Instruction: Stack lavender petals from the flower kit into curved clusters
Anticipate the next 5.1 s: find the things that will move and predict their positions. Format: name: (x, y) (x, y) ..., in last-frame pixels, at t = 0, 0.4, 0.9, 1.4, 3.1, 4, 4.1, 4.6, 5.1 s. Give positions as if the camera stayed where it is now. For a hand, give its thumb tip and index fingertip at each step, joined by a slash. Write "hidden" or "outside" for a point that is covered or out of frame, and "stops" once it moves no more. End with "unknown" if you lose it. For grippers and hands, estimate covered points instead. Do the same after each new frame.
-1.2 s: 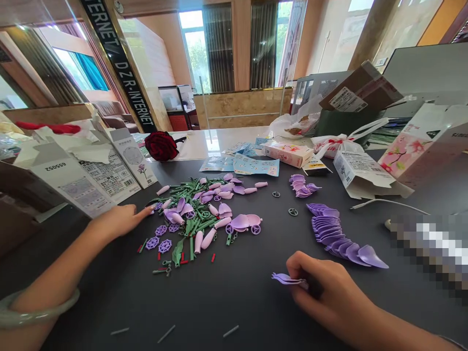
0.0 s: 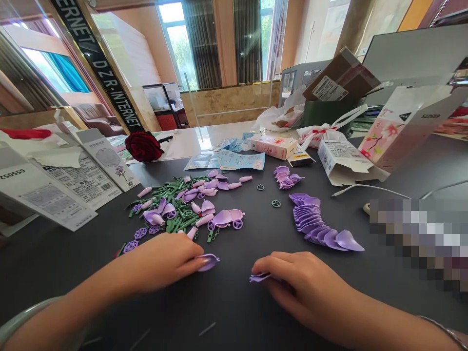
stack of lavender petals: (260, 278) (260, 282) (260, 282) (260, 281) (280, 319) (262, 302) (262, 302) (262, 298) (269, 277)
small cupped lavender petal: (208, 261) (229, 258) stops
scalloped lavender petal: hidden hidden hidden hidden hidden hidden hidden (207, 196) (245, 266)
left hand: (215, 260)/(189, 278) (224, 229)/(209, 226) (228, 222)/(225, 212) (225, 213)/(233, 211) unknown
right hand: (274, 278)/(255, 279) (272, 283)/(261, 288) (271, 286)/(258, 285) (271, 282)/(258, 282) (261, 337)/(273, 315) (263, 308)/(270, 305) (263, 307)/(270, 306) (261, 309)/(271, 304) (254, 276)/(267, 278)

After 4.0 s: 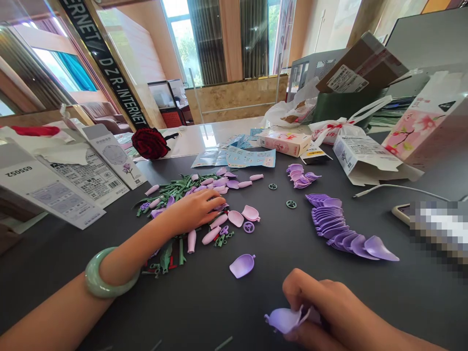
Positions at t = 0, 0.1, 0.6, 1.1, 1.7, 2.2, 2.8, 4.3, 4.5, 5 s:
stack of lavender petals: (287, 319) (287, 319) (287, 314) (298, 293) (284, 284) (287, 297) (293, 307) (293, 283) (291, 287) (292, 282)
scalloped lavender petal: hidden hidden (219, 196) (265, 276) hidden hidden hidden hidden hidden hidden
left hand: (217, 211)/(225, 207) (217, 208)/(223, 206) (216, 191)/(217, 196) (263, 261)/(263, 270) (268, 264)/(273, 275) (272, 281)/(282, 270) outside/(309, 278) (277, 283)/(295, 271) (276, 281)/(293, 268) (278, 283)/(292, 266)
right hand: (288, 325)/(296, 323) (288, 325)/(297, 325) (287, 327)/(299, 322) (282, 293)/(292, 291) (275, 276)/(261, 257) (270, 296)/(262, 295) (286, 299)/(279, 308) (281, 288)/(285, 267) (283, 290)/(285, 269) (280, 321)/(292, 266)

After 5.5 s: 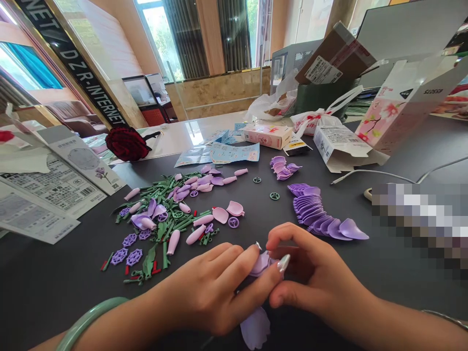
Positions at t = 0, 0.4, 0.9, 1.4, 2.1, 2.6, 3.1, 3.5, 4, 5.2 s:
stack of lavender petals: (263, 266) (265, 273) (264, 269) (265, 262) (257, 262) (255, 275) (240, 236) (240, 233) (250, 253) (263, 266)
broad lavender petal: (254, 328) (254, 328) (254, 328) (254, 328) (254, 328) (254, 328) (250, 323) (264, 321) (273, 270) (268, 285)
left hand: (258, 290)/(274, 270) (265, 298)/(272, 287) (250, 276)/(261, 258) (249, 267)/(262, 254) (260, 282)/(254, 245) (248, 283)/(248, 272) (230, 226)/(227, 251) (235, 223)/(227, 248) (247, 242)/(239, 260) (264, 270)/(257, 283)
right hand: (263, 307)/(271, 259) (265, 297)/(273, 266) (262, 290)/(274, 270) (258, 279)/(272, 263) (259, 275)/(267, 266) (262, 298)/(266, 272) outside/(242, 328) (274, 309)/(268, 333) (269, 255)/(278, 249) (265, 266)/(255, 266)

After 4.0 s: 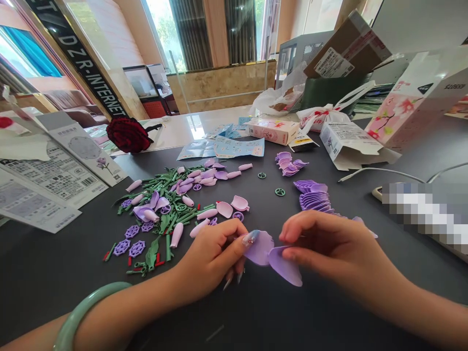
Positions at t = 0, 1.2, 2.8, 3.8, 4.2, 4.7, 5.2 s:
stack of lavender petals: (259, 248) (272, 261) (267, 273) (256, 252) (256, 252) (255, 252) (266, 262)
broad lavender petal: (286, 265) (279, 280) hidden hidden (282, 263) (279, 256) (268, 267)
left hand: (256, 236)/(246, 254) (275, 265)/(265, 278) (258, 261)/(256, 279) (244, 238)/(240, 259) (244, 237)/(241, 257) (244, 238)/(243, 257) (252, 252)/(260, 261)
right hand: (280, 250)/(289, 244) (274, 262)/(263, 261) (269, 275)/(265, 276) unknown

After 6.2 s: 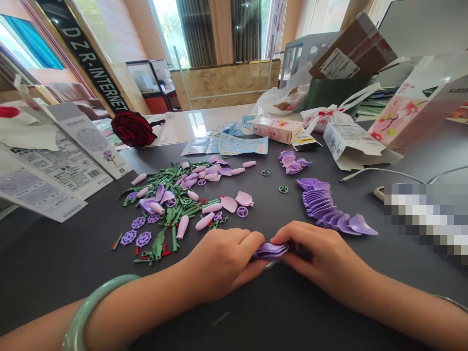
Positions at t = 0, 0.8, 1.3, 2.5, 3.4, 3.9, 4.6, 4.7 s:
stack of lavender petals: (271, 251) (274, 252) (275, 254) (379, 228) (357, 225) (365, 233) (353, 233) (355, 235)
left hand: (268, 260)/(259, 252) (264, 257)/(252, 261) (263, 256)/(253, 261) (271, 266)/(256, 262) (269, 273)/(252, 271) (270, 273)/(253, 270) (182, 213)/(183, 206) (163, 211)/(165, 205)
right hand: (285, 248)/(274, 251) (281, 253)/(274, 257) (284, 254)/(275, 258) (400, 236)/(380, 226) (360, 223)/(354, 219) (369, 229)/(364, 221) (357, 250)/(350, 244) (355, 256)/(347, 249)

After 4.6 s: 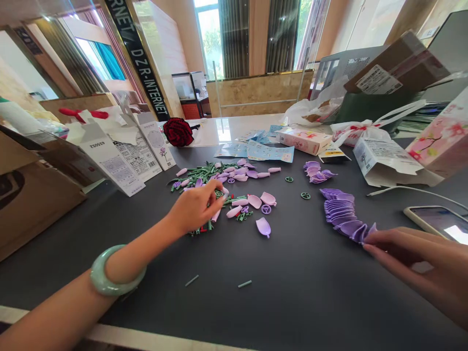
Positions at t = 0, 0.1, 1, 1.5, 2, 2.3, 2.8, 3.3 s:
stack of lavender petals: (368, 234) (369, 234) (381, 239) stops
wide lavender petal: hidden hidden hidden hidden (169, 216) (160, 214) (162, 192) hidden
left hand: (223, 198)/(222, 194) (207, 195)/(207, 192) (192, 201)/(195, 196) (202, 211)/(207, 206) (214, 224)/(220, 217) (230, 234)/(235, 221) (177, 194)/(168, 193) (177, 193)/(169, 200)
right hand: (371, 249)/(366, 247) (368, 253)/(362, 250) (367, 262)/(360, 258) (362, 268)/(352, 259) (347, 271)/(340, 265) unknown

